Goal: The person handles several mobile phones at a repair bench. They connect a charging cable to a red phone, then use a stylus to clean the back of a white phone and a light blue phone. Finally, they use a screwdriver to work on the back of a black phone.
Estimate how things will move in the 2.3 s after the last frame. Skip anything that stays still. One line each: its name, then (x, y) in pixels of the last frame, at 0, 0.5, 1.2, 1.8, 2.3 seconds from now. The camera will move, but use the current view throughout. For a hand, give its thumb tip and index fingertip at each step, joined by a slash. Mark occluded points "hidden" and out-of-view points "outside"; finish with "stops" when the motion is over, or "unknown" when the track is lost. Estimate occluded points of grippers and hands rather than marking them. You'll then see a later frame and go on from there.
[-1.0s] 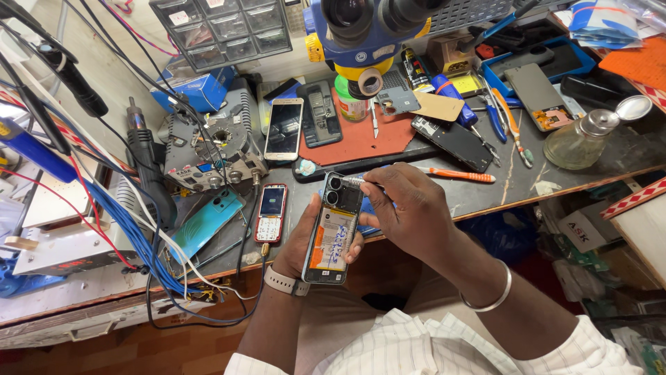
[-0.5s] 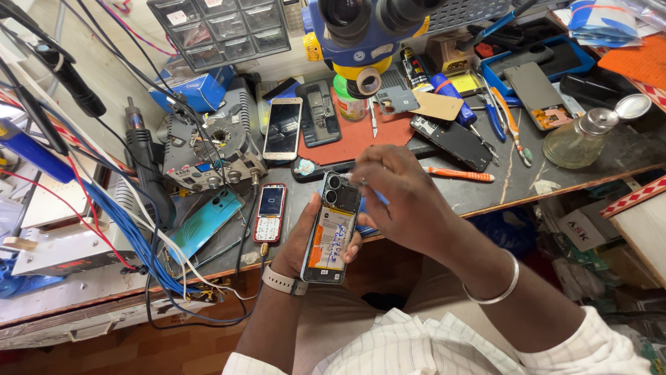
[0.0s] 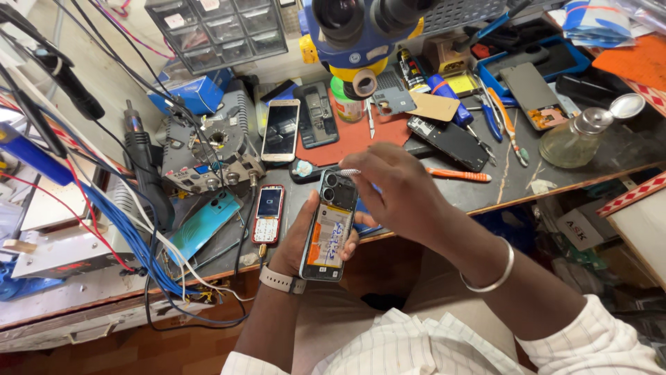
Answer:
opened smartphone with exposed battery: (329, 227) (329, 225) (319, 222) (342, 227) (321, 213)
metal tweezers: (353, 172) (370, 175) (395, 180) (383, 198) (403, 165)
left hand: (307, 188)/(361, 199) (307, 189)/(359, 193) (327, 194)/(348, 191) (369, 218)/(336, 179) (317, 180)/(348, 193)
right hand: (354, 178)/(349, 162) (356, 178)/(354, 161) (401, 184)/(399, 172) (389, 211)/(391, 191) (394, 185)/(393, 180)

